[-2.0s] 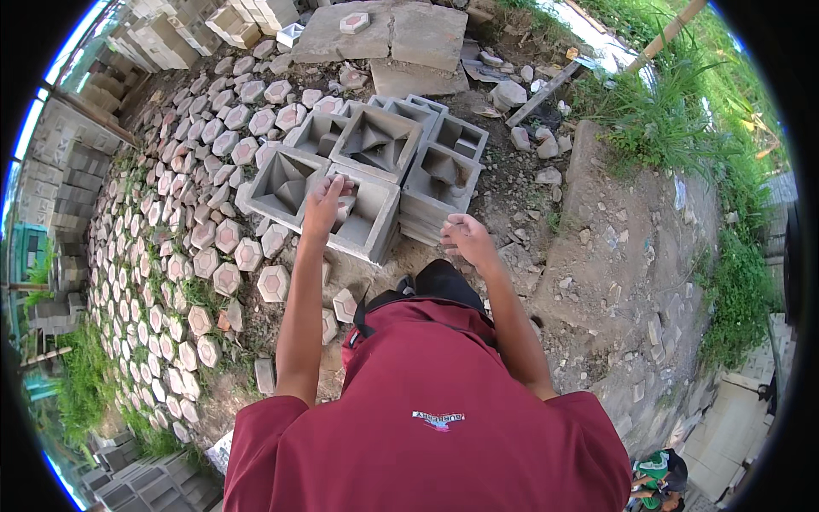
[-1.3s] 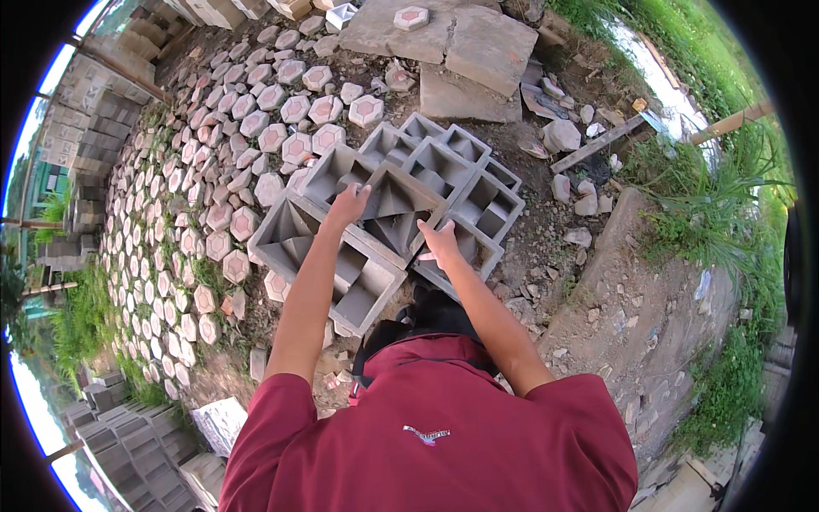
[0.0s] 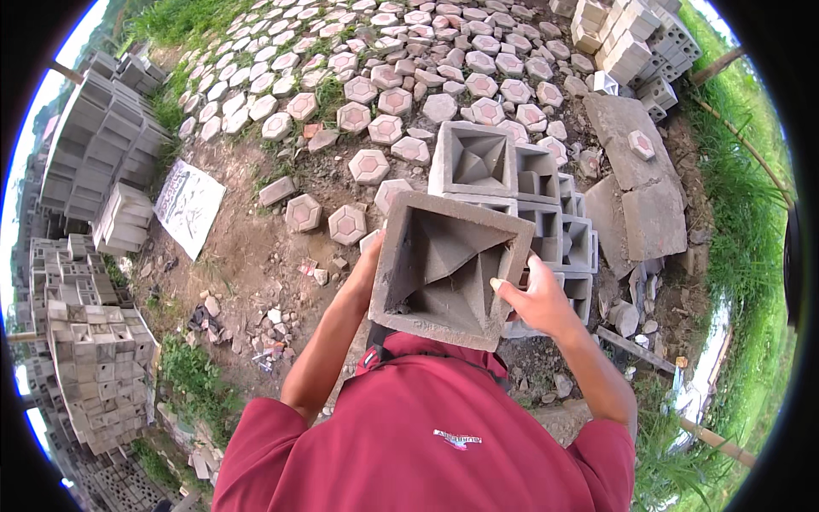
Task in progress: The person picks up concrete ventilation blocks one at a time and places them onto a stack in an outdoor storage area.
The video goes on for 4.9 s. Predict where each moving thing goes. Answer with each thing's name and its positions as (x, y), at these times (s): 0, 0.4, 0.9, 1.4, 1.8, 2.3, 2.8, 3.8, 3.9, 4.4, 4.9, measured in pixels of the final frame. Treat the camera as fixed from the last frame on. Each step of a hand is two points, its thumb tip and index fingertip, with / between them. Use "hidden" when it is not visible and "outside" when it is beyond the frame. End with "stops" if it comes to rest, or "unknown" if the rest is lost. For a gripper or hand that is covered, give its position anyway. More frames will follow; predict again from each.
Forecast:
square concrete ventilation block with star pattern: (452, 270) (325, 294) (273, 239) (248, 104) (261, 58) (255, 5) outside outside outside outside outside
left hand: (389, 227)/(412, 231) (278, 296)/(300, 290) (234, 252)/(254, 247) (213, 124)/(229, 122) (228, 69)/(244, 71) (230, 18)/(243, 20) outside outside outside outside outside
right hand: (500, 283)/(507, 258) (371, 265)/(357, 267) (308, 199)/(299, 212) (294, 67)/(276, 90) (303, 33)/(290, 48) outside outside outside outside outside outside

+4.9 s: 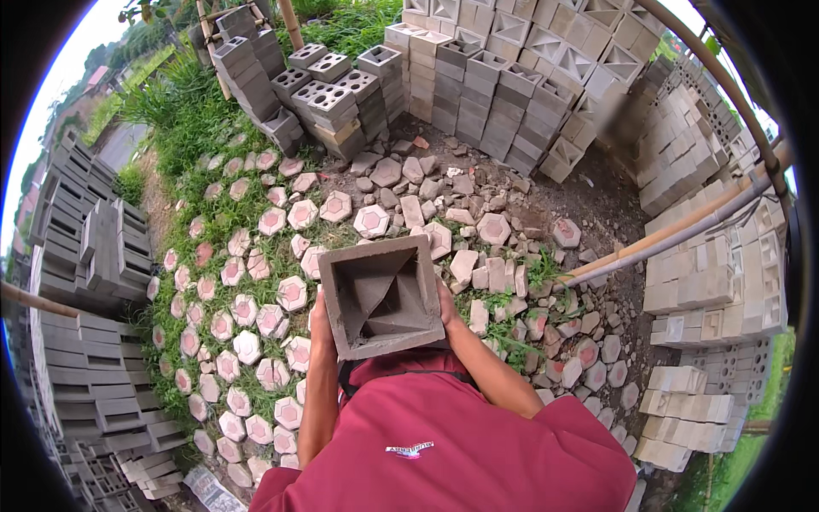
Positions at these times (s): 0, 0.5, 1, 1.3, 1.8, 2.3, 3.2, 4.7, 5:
square concrete ventilation block with star pattern: (381, 297) (343, 194) (360, 153) (357, 160) (380, 133) (398, 108) (398, 126) (406, 121) (406, 121)
left hand: (319, 291)/(341, 289) (299, 206)/(311, 202) (321, 157)/(333, 158) (320, 170)/(331, 173) (351, 142)/(358, 149) (381, 104)/(383, 110) (374, 130)/(386, 133) (394, 126)/(394, 135) (395, 130)/(395, 137)
right hand: (431, 276)/(413, 276) (382, 169)/(370, 179) (400, 139)/(384, 149) (395, 147)/(383, 160) (398, 137)/(403, 145) (414, 124)/(416, 130) (406, 135)/(409, 140) (415, 132)/(419, 136) (418, 137)/(421, 141)

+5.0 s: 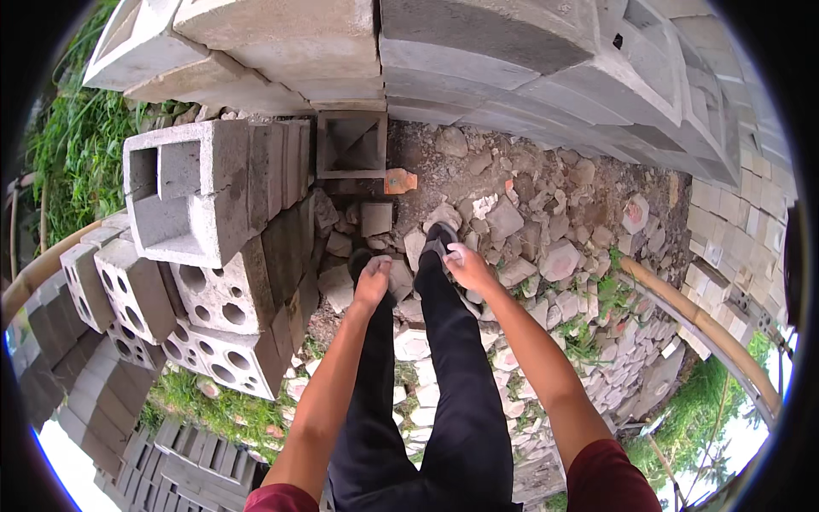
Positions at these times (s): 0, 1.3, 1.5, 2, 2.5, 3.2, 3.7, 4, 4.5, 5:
left hand: (389, 263)/(390, 260) (484, 495)/(477, 487) outside (523, 511)/(519, 506) (565, 507)/(560, 503) (574, 500)/(571, 498) (584, 497)/(581, 495) (583, 499)/(582, 495) (571, 501)/(570, 498) outside/(563, 510)
right hand: (448, 261)/(452, 250) outside/(443, 507) outside outside outside (550, 510)/(548, 507) (563, 506)/(559, 504) outside/(563, 511) (559, 510)/(556, 509) outside

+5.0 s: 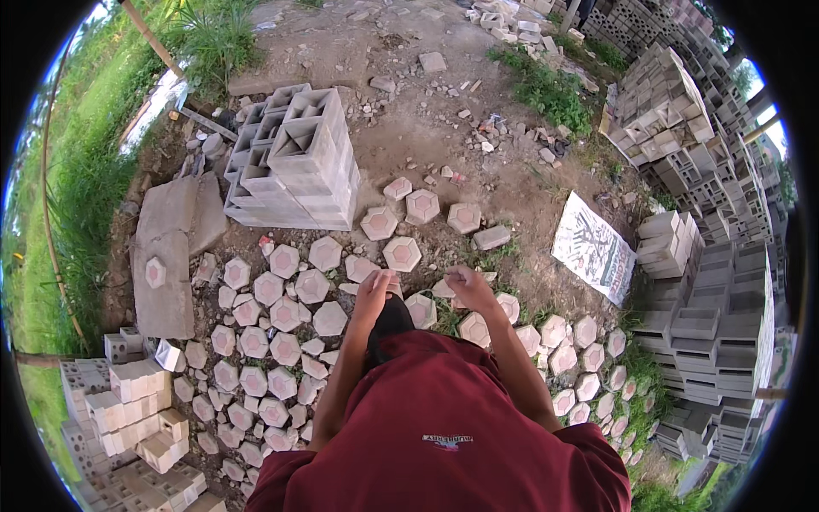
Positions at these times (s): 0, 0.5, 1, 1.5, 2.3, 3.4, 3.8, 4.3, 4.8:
square concrete ventilation block with three compartments: (311, 106) (311, 106) (311, 106) (311, 106) (311, 106) (319, 139) (318, 137) (328, 105) (375, 86)
left hand: (386, 273)/(392, 277) (393, 164)/(398, 172) (362, 121)/(369, 127) (357, 96)/(365, 99) (330, 96)/(340, 99) (354, 145)/(349, 152) (340, 141)/(329, 145) (354, 108)/(344, 111) (408, 84)/(398, 92)
right hand: (447, 279)/(450, 273) (437, 184)/(438, 186) (403, 123)/(404, 126) (382, 75)/(380, 78) (325, 67)/(325, 72) (284, 141)/(288, 142) (286, 144)/(292, 146) (298, 112)/(307, 114) (346, 99)/(356, 104)

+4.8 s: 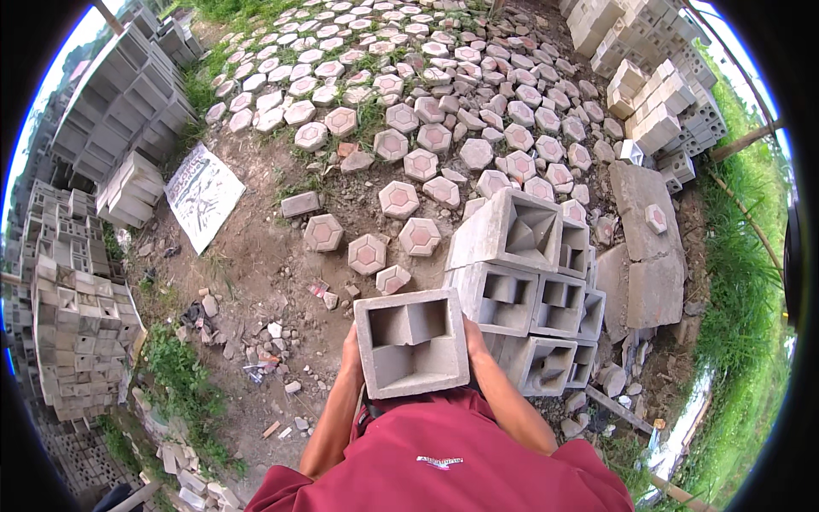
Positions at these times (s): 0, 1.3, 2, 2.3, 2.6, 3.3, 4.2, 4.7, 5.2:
square concrete ventilation block with three compartments: (411, 343) (405, 39) outside outside outside outside outside outside outside
left hand: (354, 315)/(374, 312) (354, 40)/(370, 44) outside outside outside outside outside outside outside
right hand: (460, 303)/(443, 310) (451, 43)/(434, 51) outside outside outside outside outside outside outside

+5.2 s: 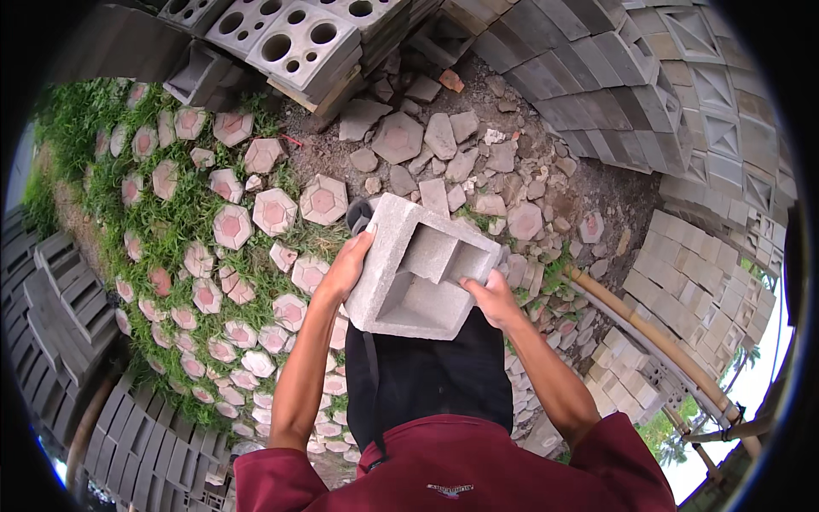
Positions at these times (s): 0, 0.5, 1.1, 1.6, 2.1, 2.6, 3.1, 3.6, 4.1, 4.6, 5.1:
square concrete ventilation block with three compartments: (424, 270) (419, 170) (479, 77) (451, 55) (446, 42) (444, 38) (445, 35) (447, 34) (447, 34) hidden hidden
left hand: (370, 231)/(386, 237) (383, 124)/(389, 142) (427, 67)/(446, 68) (414, 43)/(427, 44) (412, 29)/(424, 30) (413, 27)/(424, 24) (424, 39)/(426, 50) (445, 75)/(442, 91) (499, 101)/(485, 106) (538, 205)/(524, 199) (514, 297)/(503, 288)
right hand: (464, 281)/(459, 270) (455, 192)/(450, 188) (505, 94)/(502, 95) (474, 62)/(474, 68) (466, 47)/(464, 52) (465, 45)/(462, 49) (467, 49)/(465, 56) (484, 118)/(481, 125) (484, 169)/(478, 171) (486, 272)/(477, 269) (437, 345)/(431, 340)

